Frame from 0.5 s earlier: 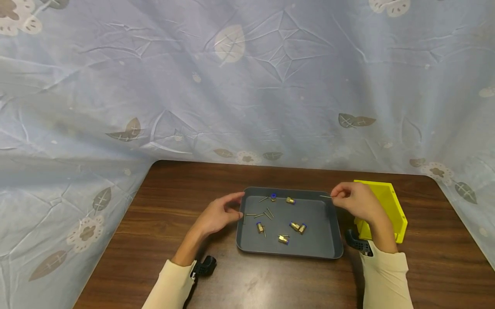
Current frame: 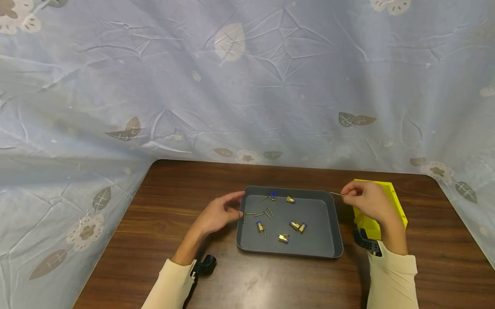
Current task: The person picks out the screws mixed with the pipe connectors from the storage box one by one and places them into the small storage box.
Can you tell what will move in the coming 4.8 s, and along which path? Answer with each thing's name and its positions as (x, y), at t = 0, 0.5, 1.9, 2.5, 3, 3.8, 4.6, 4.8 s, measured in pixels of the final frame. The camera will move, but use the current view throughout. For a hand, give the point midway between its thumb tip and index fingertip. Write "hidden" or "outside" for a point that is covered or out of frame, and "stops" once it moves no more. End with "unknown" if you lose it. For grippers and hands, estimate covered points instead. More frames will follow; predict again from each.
thin brass screw: (336, 194) (350, 192) (373, 197) hidden hidden hidden hidden hidden
right hand: (331, 195) (343, 193) (367, 195) (364, 194) (353, 188) (334, 185) (312, 187) (307, 188)

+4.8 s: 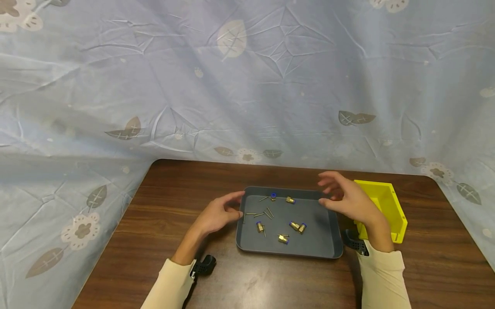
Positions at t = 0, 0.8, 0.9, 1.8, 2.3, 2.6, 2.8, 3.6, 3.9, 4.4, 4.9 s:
right hand: (308, 187) (290, 194) (288, 196) (278, 209) (276, 217) (275, 221) (276, 225) stops

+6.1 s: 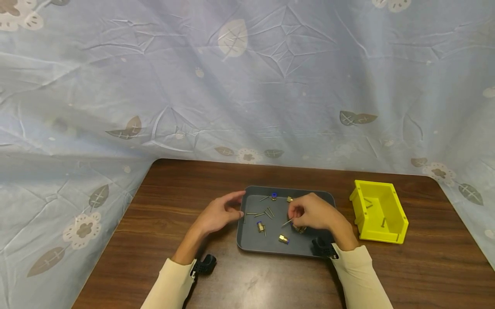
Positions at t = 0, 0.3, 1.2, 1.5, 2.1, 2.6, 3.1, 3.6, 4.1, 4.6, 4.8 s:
thin brass screw: (288, 222) (292, 218) (311, 208) (319, 204) (334, 200) (347, 198) (358, 197) (368, 196) (372, 196) (369, 200) (369, 200)
right hand: (284, 218) (289, 214) (306, 205) (315, 203) (330, 199) (342, 196) (352, 196) (360, 194) (364, 194) stops

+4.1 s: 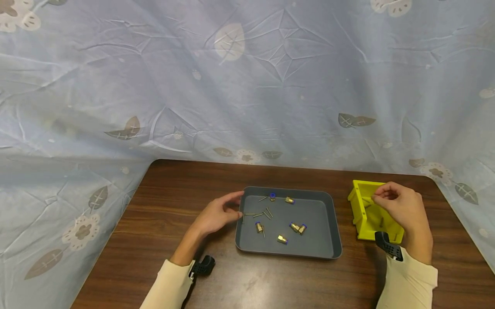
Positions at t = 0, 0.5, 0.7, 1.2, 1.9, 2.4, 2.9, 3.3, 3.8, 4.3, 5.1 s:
right hand: (362, 195) (362, 194) (362, 194) (356, 191) (337, 189) (324, 191) (311, 195) (299, 198) (291, 201) (281, 201) (261, 206)

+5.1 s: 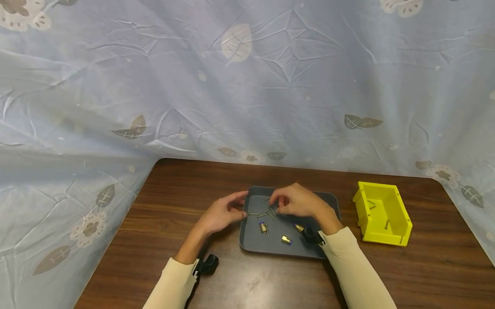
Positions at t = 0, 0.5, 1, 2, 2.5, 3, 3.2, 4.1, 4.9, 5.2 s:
thin brass screw: (273, 212) (273, 212) (274, 213) (282, 217) (283, 215) (285, 212) (286, 210) (298, 204) (312, 202) (317, 200)
right hand: (266, 206) (264, 208) (266, 209) (279, 212) (281, 211) (282, 209) (283, 208) (294, 203) (304, 199) (310, 198)

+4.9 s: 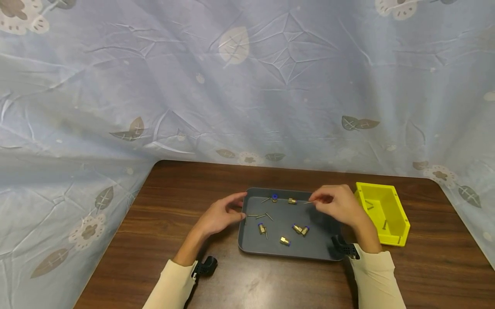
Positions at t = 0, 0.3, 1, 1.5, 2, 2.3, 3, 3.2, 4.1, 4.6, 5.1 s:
thin brass screw: (310, 203) (315, 201) (334, 194) (352, 192) (364, 194) (370, 195) (377, 197) (377, 197) hidden hidden hidden
right hand: (303, 200) (308, 198) (327, 193) (344, 192) (356, 193) (362, 193) (367, 195) (367, 195) (368, 195) (367, 195) (360, 192)

